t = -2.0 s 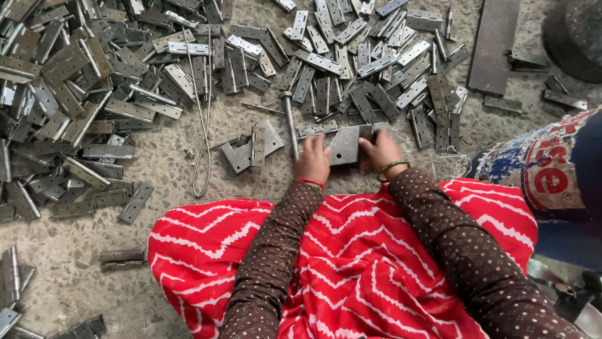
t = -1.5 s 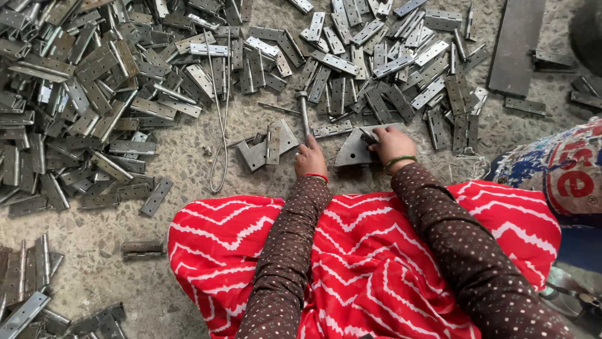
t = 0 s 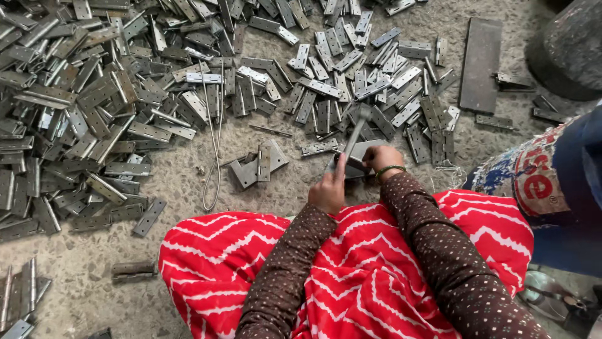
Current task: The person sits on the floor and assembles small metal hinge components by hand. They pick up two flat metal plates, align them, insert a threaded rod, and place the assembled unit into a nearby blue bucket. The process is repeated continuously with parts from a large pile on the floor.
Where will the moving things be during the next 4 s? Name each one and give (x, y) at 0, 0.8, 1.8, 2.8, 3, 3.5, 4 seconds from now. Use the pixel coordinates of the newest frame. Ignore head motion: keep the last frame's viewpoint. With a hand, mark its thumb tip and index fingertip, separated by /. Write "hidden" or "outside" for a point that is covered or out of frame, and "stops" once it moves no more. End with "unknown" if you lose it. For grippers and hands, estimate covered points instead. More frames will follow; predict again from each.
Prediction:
long steel bolt: (352, 141) (347, 153) (326, 138) (364, 124) (349, 149) (355, 152) (350, 155)
steel hinge: (356, 163) (351, 163) (349, 152) (360, 151) (354, 157) stops
left hand: (339, 176)/(344, 152) (333, 186)/(337, 158) (331, 172)/(316, 151) (350, 175)/(349, 151) (346, 180)/(344, 153) stops
right hand: (366, 163)/(367, 157) (365, 164)/(366, 159) (356, 153)/(357, 147) (362, 156)/(366, 146) stops

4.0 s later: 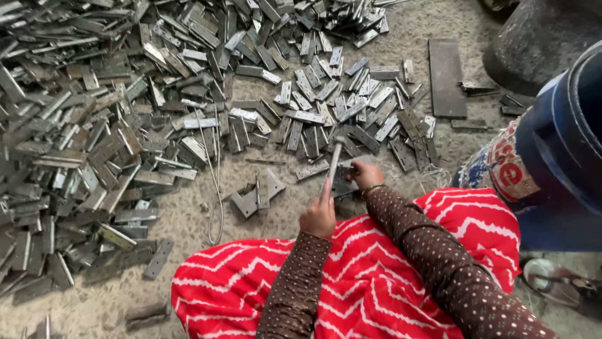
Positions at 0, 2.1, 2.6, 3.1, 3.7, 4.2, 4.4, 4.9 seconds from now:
long steel bolt: (333, 168) hidden hidden hidden (295, 182) (295, 182) (295, 182) (290, 172)
steel hinge: (346, 173) outside outside outside hidden hidden hidden hidden
steel hinge: (262, 191) hidden hidden (349, 170) (338, 174) (345, 172) (343, 165) (344, 167)
right hand: (352, 168)/(353, 157) (544, 118)/(581, 106) (345, 160)/(347, 158) (325, 177)/(332, 187) (335, 175)/(339, 176) (343, 176)/(343, 178) (342, 173)/(346, 168) (352, 176)/(353, 168)

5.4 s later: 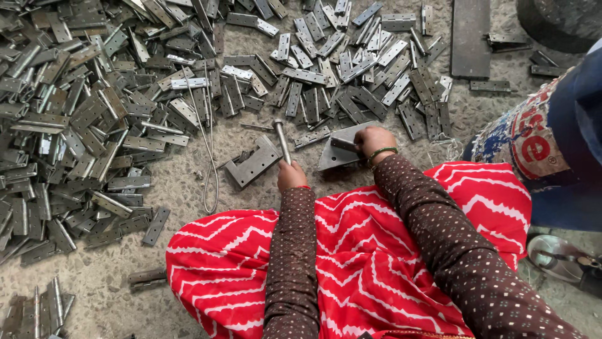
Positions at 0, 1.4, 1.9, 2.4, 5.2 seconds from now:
long steel bolt: (283, 145) (338, 143) (316, 134) (312, 131) hidden
steel hinge: (344, 144) (348, 155) (338, 154) (336, 130) hidden
left hand: (294, 162)/(287, 163) (331, 170)/(331, 144) (324, 165)/(310, 146) (321, 162)/(306, 144) unknown
right hand: (359, 147)/(358, 142) (354, 147)/(356, 142) (346, 155)/(355, 139) (343, 139)/(345, 131) unknown

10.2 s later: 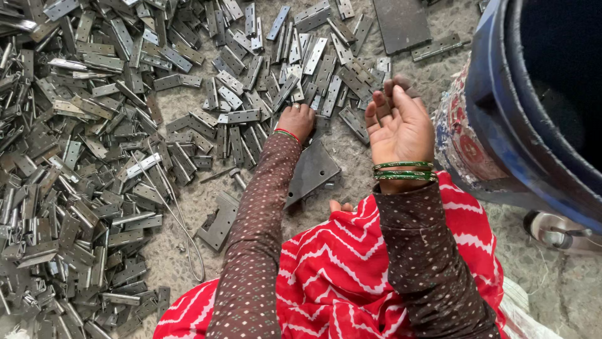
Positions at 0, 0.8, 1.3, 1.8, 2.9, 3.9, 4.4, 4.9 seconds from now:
steel hinge: hidden (290, 149) (285, 151) (402, 77) hidden hidden hidden hidden
steel hinge: hidden hidden hidden hidden (296, 155) (273, 154) (274, 162) (282, 177)
left hand: (308, 118)/(306, 116) (284, 172)/(283, 151) (267, 166)/(267, 152) (324, 102)/(320, 54) (283, 171)/(286, 157) (256, 165)/(263, 156) (269, 178)/(254, 167) (288, 176)/(280, 168)
right hand: (401, 92)/(401, 80) (295, 145)/(288, 134) (298, 140)/(287, 135) (338, 114)/(328, 110) (339, 106)/(332, 100) (283, 148)/(278, 145) (287, 148)/(282, 151) (291, 139)/(302, 147)

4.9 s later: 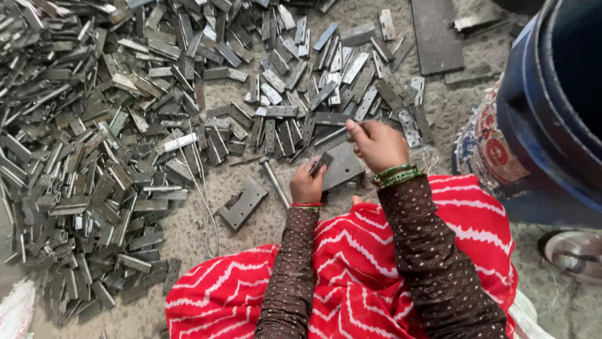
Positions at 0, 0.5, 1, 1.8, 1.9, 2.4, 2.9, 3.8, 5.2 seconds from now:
steel hinge: (321, 165) (320, 164) (321, 165) (309, 165) (301, 143) hidden hidden hidden hidden
left hand: (326, 165)/(320, 156) (324, 169)/(316, 167) (323, 169)/(316, 165) (313, 159)/(311, 162) (304, 140)/(305, 147) (433, 45)/(432, 20) (405, 102)/(413, 99) (423, 133)/(427, 134) (344, 123)/(345, 121)
right hand: (350, 121)/(353, 133) (349, 123)/(354, 125) (350, 123)/(356, 123) (352, 124)/(363, 125) (355, 138)/(371, 141) (382, 144)/(384, 146) (404, 134)/(417, 135) (391, 137)/(408, 133) (376, 148)/(395, 146)

